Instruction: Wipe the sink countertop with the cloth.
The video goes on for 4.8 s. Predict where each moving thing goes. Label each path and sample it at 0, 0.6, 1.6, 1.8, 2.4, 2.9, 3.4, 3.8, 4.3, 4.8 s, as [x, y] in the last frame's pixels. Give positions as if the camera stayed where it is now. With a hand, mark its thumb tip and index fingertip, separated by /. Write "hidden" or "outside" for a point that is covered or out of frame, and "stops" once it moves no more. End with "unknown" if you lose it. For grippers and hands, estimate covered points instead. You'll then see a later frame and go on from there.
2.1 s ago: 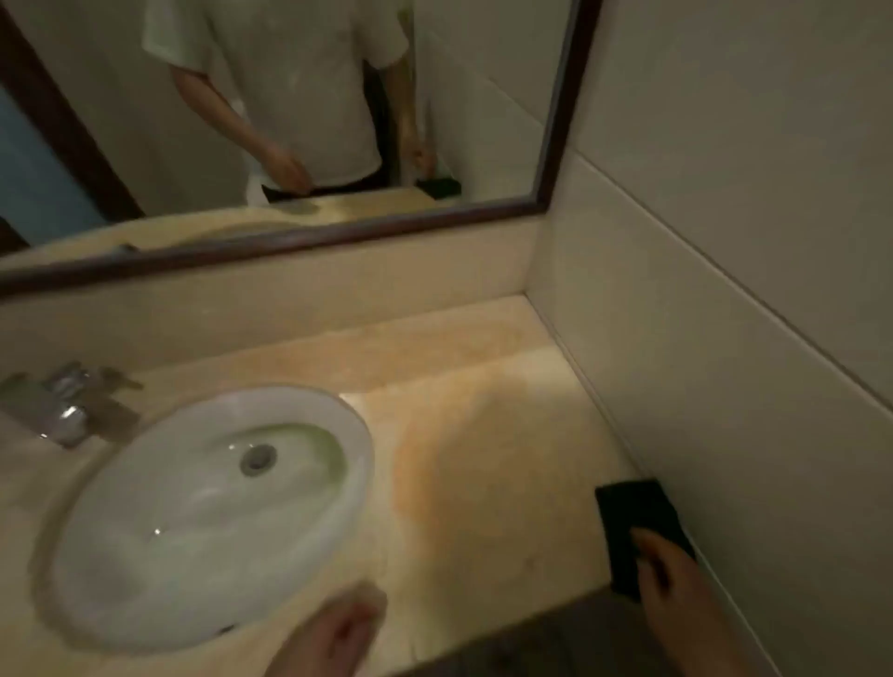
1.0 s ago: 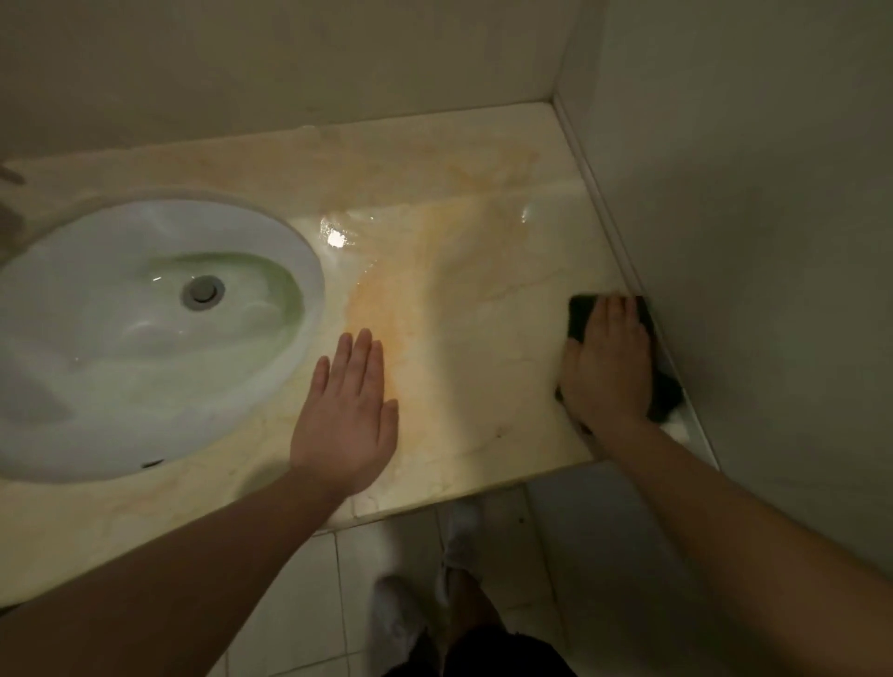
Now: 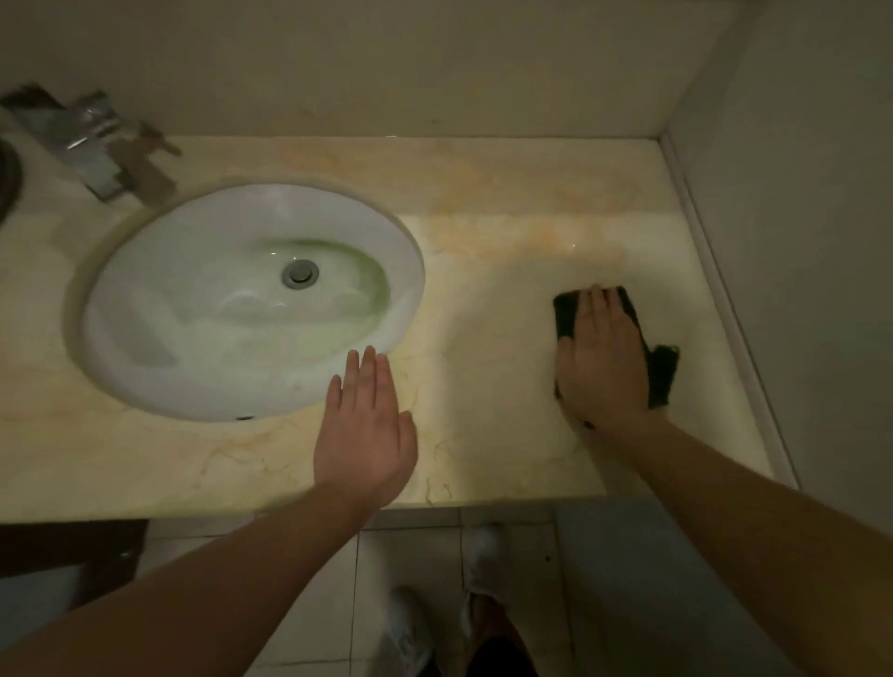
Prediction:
dark green cloth: [611, 352] [679, 299] [516, 267] [548, 291] [526, 239] [654, 243] [518, 209] [509, 201] [470, 170] [352, 164]
left hand: [402, 411]/[376, 356] [491, 342]/[467, 289] [486, 343]/[461, 297] [486, 346]/[462, 295] [484, 347]/[461, 293] [483, 352]/[461, 300] [482, 346]/[460, 298] [552, 211]/[524, 177] [475, 193]/[482, 155] [356, 185]/[354, 140]
right hand: [571, 336]/[594, 296] [644, 279]/[677, 247] [481, 281]/[466, 244] [518, 316]/[494, 278] [498, 247]/[494, 209] [622, 230]/[648, 199] [490, 206]/[492, 174] [577, 201]/[585, 183] [525, 190]/[547, 169] [458, 169]/[485, 152]

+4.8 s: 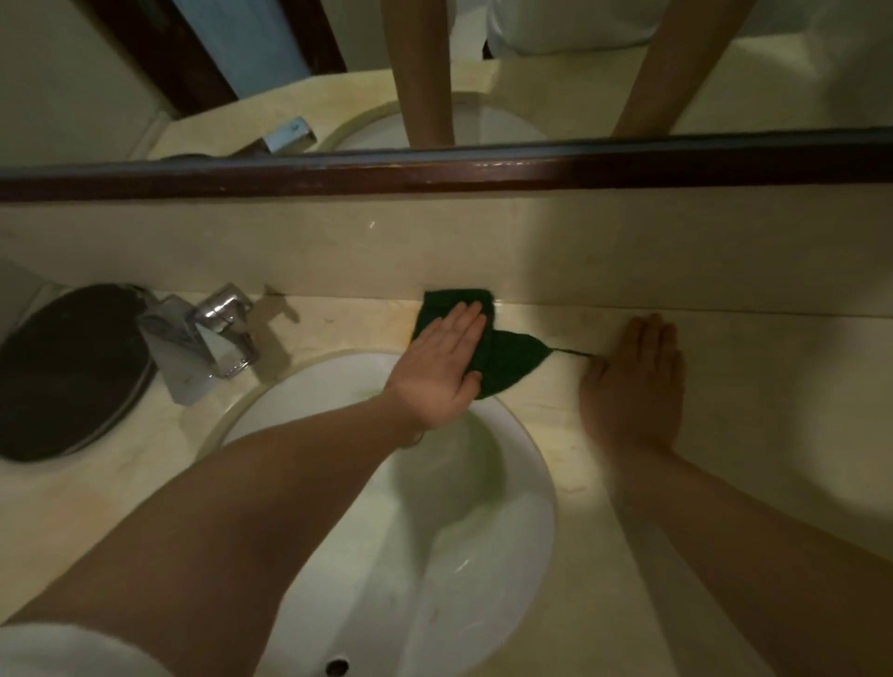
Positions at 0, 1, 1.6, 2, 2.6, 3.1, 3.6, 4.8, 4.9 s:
dark green cloth: [474, 345] [320, 328] [488, 335] [704, 451] [674, 582] outside outside outside outside
left hand: [477, 372]/[478, 314] [343, 346]/[314, 322] [524, 350]/[489, 307] [756, 507]/[740, 433] [715, 637]/[680, 543] outside outside outside [4, 551]/outside
right hand: [607, 362]/[644, 330] [602, 365]/[646, 329] [628, 358]/[635, 319] [789, 461]/[809, 415] [791, 598]/[810, 531] outside outside [164, 601]/[203, 550] [168, 593]/[203, 545]

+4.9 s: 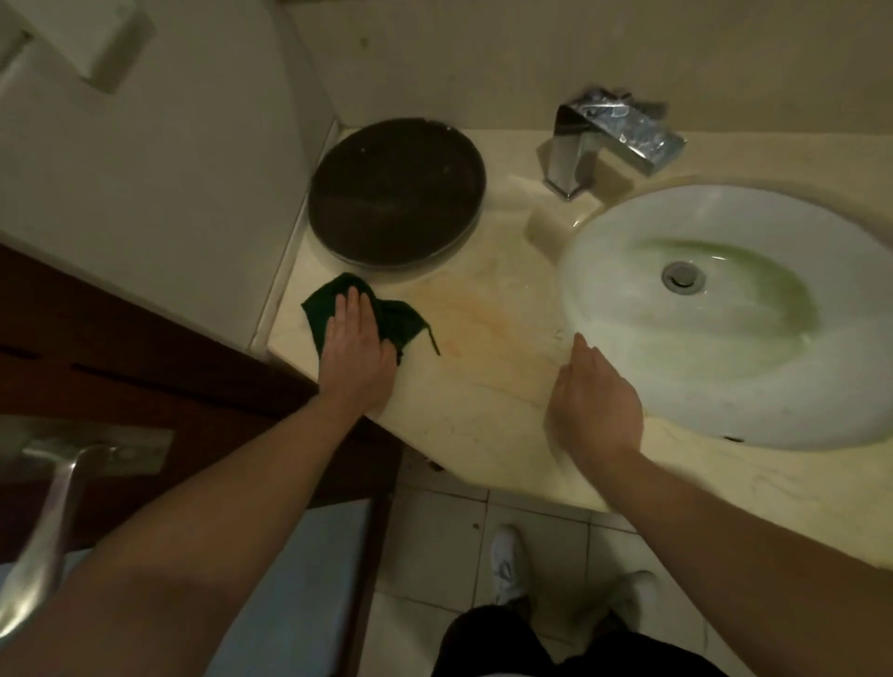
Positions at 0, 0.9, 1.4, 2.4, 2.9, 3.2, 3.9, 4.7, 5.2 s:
dark green cloth: [363, 318] [439, 302] [433, 326] [477, 355] [687, 441] [598, 399] [503, 357] [329, 321] [513, 420]
left hand: [383, 339]/[357, 296] [455, 327]/[448, 276] [438, 351]/[436, 297] [393, 339]/[367, 302] [401, 341]/[364, 306] [493, 363]/[468, 315] [517, 348]/[494, 296] [357, 322]/[317, 290] [573, 422]/[525, 369]
right hand: [573, 367]/[584, 335] [541, 380]/[554, 331] [585, 396]/[599, 348] [412, 384]/[419, 335] [634, 443]/[676, 399] [548, 419]/[576, 364] [547, 374]/[562, 331] [529, 373]/[549, 327] [585, 349]/[588, 318]

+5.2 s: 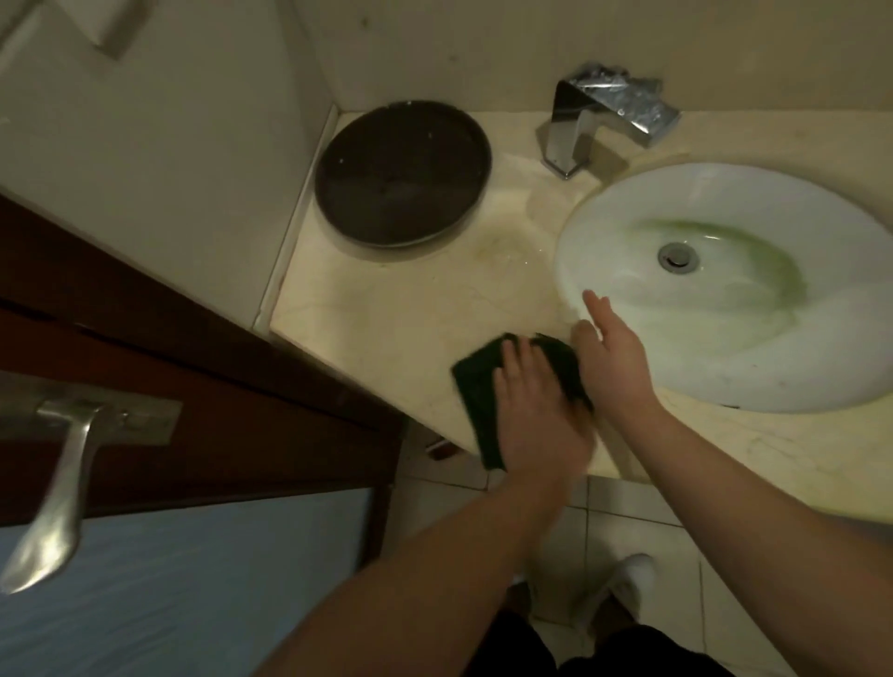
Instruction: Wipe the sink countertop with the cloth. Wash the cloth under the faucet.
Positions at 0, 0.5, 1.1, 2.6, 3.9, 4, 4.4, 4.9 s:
dark green cloth: [516, 391] [567, 365] [683, 413] outside outside outside [775, 167] [667, 207]
left hand: [575, 392]/[527, 340] [495, 308]/[469, 276] [613, 382]/[577, 331] [873, 370]/[839, 292] [839, 149]/[813, 142] [832, 108]/[793, 112] [759, 141]/[771, 109] [657, 171]/[667, 169]
right hand: [586, 319]/[588, 290] [518, 367]/[556, 316] [659, 410]/[688, 356] outside outside outside [809, 173]/[790, 180] [661, 62]/[664, 59]

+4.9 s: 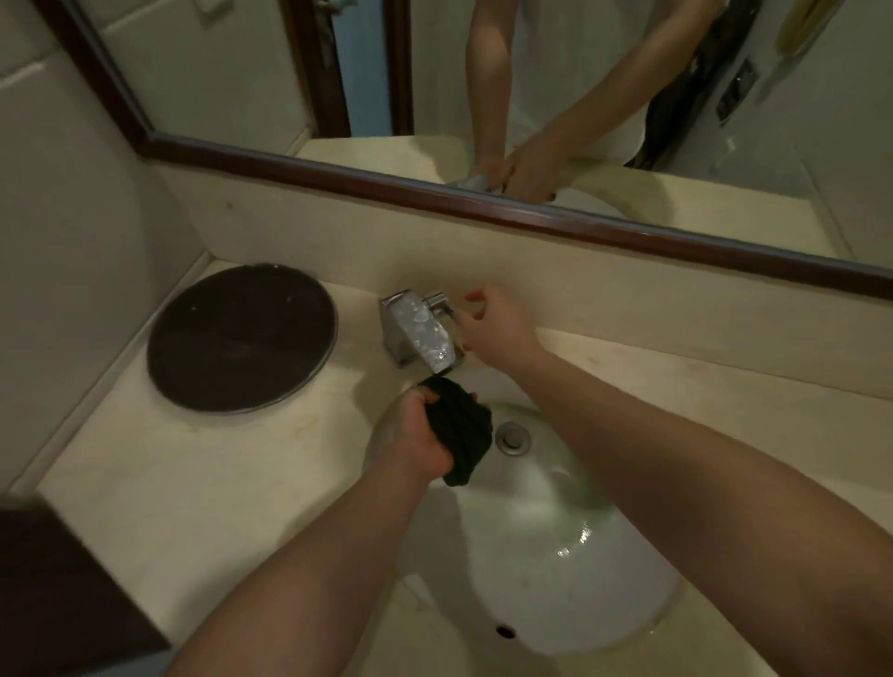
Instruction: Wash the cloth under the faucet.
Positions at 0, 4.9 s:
right hand: [452, 310]/[465, 300] [471, 391]/[462, 392]

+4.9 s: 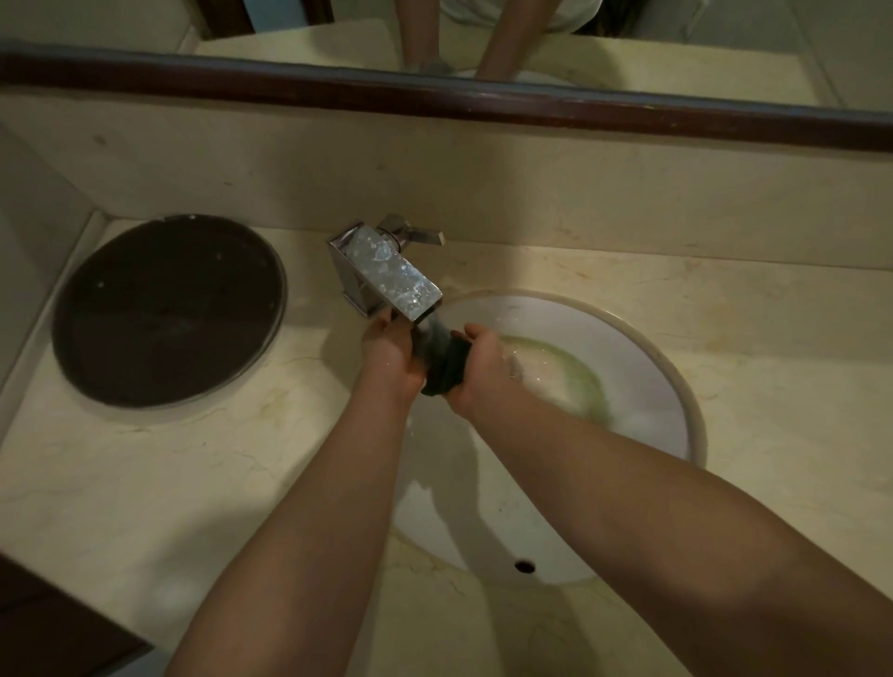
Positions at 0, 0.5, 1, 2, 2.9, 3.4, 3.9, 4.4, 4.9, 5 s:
dark green cloth: [441, 357] [440, 359] [440, 360] [448, 350] [429, 337] [430, 346] [446, 356] [399, 343] [436, 351] [454, 355]

